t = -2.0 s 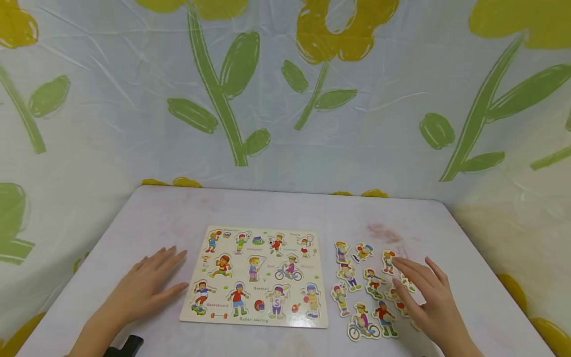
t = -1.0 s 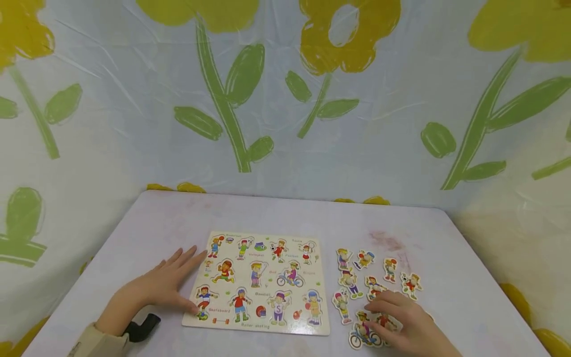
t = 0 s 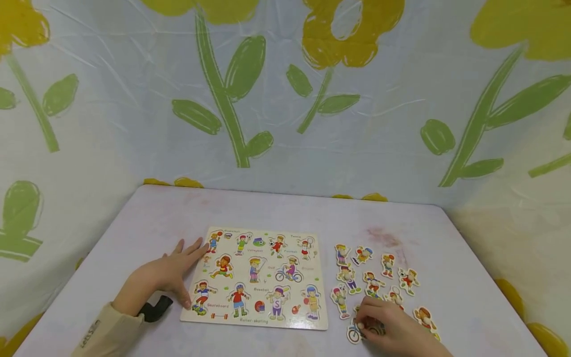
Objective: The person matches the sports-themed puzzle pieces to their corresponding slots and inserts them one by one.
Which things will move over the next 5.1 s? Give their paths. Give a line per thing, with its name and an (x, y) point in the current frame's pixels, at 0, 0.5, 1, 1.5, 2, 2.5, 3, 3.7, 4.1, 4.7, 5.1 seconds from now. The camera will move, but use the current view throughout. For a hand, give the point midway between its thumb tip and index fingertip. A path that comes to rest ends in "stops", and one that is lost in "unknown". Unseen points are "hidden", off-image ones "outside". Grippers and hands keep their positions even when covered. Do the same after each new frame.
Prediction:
bicycle rider puzzle piece: (361, 328) (361, 327) (359, 316) (353, 298) (341, 279) (324, 261) (307, 250) (293, 257) (287, 266) stops
right hand: (365, 329) (366, 329) (369, 317) (362, 300) (351, 280) (334, 262) (316, 252) (304, 258) (299, 265) (297, 269) (297, 271)

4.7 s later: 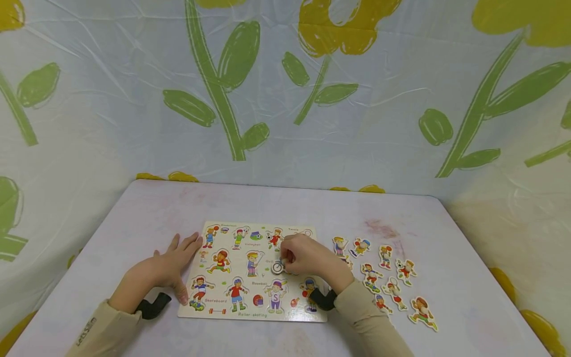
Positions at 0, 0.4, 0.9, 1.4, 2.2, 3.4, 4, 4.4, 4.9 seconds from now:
right hand: (295, 263) (295, 265) (295, 265) (294, 266) (321, 247) (350, 246) stops

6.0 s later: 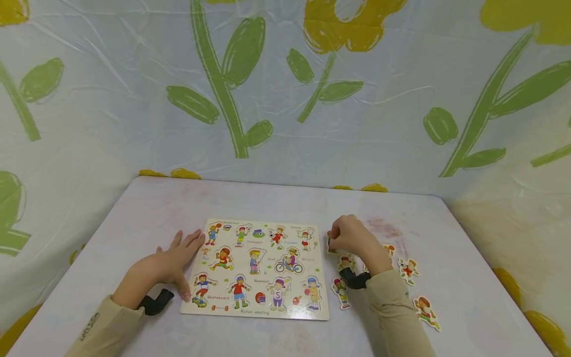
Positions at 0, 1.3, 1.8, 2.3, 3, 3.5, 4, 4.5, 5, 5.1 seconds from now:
golfer puzzle piece: (332, 243) (289, 239) (271, 241) (257, 251) (253, 260) stops
right hand: (341, 243) (300, 241) (280, 242) (270, 256) (266, 263) (265, 265) (265, 264) (274, 259) (304, 251) (311, 252)

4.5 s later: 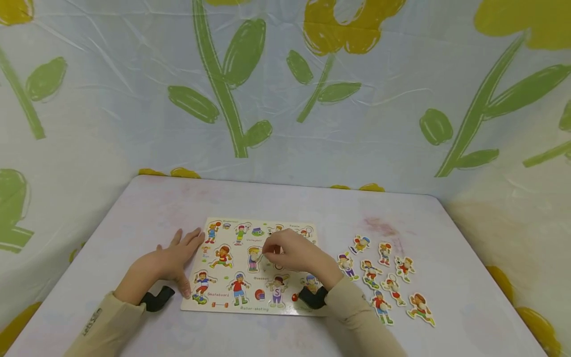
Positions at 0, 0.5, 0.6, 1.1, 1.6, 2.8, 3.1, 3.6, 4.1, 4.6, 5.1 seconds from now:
green-shirted volleyball player puzzle piece: (339, 287) (339, 287) (339, 287) (339, 287) (339, 287) (338, 289) (336, 286) (330, 272) (317, 258) (299, 244) (281, 235)
right hand: (273, 257) (303, 249) (310, 250) (340, 270) (349, 293) (350, 291) (349, 289) (342, 275) (326, 262) (310, 248) (291, 239)

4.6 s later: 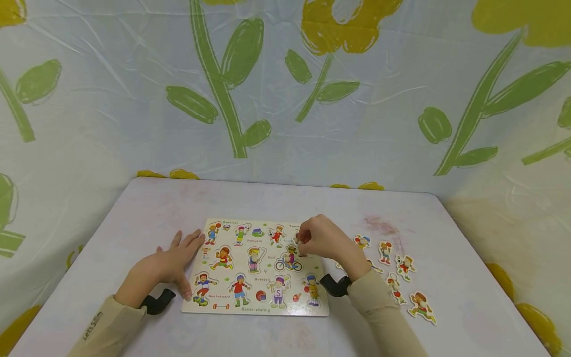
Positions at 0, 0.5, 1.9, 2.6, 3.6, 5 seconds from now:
green-shirted volleyball player puzzle piece: (300, 244) (282, 235) (239, 232) stops
right hand: (310, 248) (291, 239) (249, 232) (248, 234) (249, 238) (329, 233)

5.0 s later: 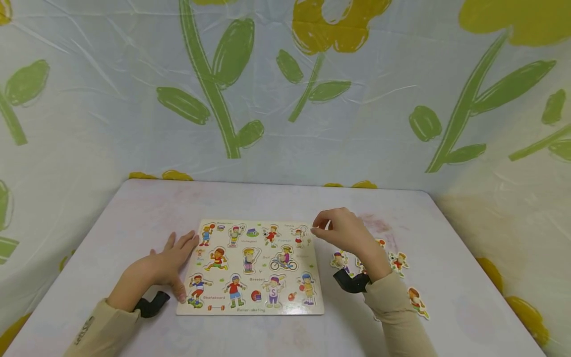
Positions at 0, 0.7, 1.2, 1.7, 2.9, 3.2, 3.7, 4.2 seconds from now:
baseball player puzzle piece: (340, 262) (340, 262) (341, 264) (341, 264) (322, 261) (314, 264) (296, 272) (281, 284)
right hand: (322, 232) (351, 252) (349, 265) (351, 264) (331, 260) (323, 263) (307, 273) (297, 284)

